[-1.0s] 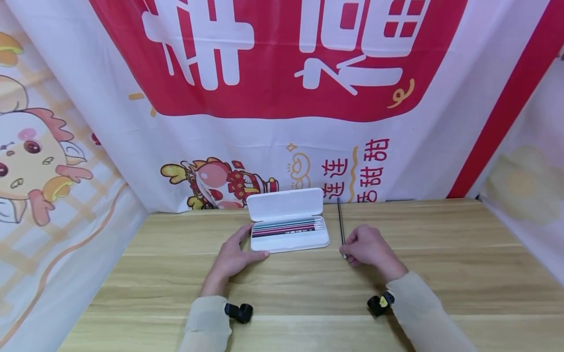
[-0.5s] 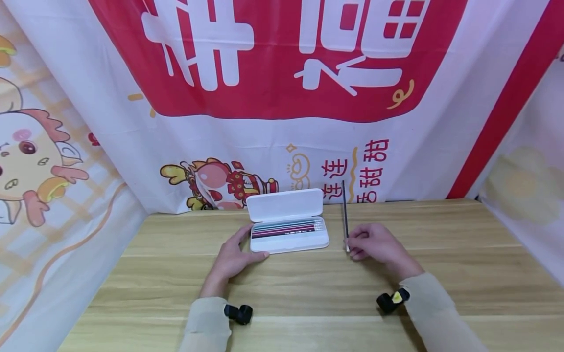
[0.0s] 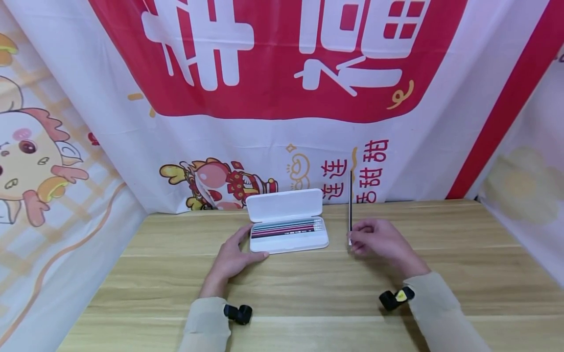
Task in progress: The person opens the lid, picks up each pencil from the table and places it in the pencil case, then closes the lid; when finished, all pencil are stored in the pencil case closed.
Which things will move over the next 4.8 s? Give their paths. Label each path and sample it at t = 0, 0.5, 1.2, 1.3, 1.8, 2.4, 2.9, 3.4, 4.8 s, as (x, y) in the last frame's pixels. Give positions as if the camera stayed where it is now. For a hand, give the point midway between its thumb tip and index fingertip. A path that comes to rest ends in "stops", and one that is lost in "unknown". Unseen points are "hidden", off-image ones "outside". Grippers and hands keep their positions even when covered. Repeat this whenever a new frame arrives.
dark green pencil: (351, 208) (324, 203) (290, 220) (288, 221) (285, 223) (284, 224) (285, 222) (286, 222) hidden
right hand: (344, 234) (337, 228) (315, 217) (312, 218) (308, 218) (305, 221) (308, 220) (323, 211) unknown

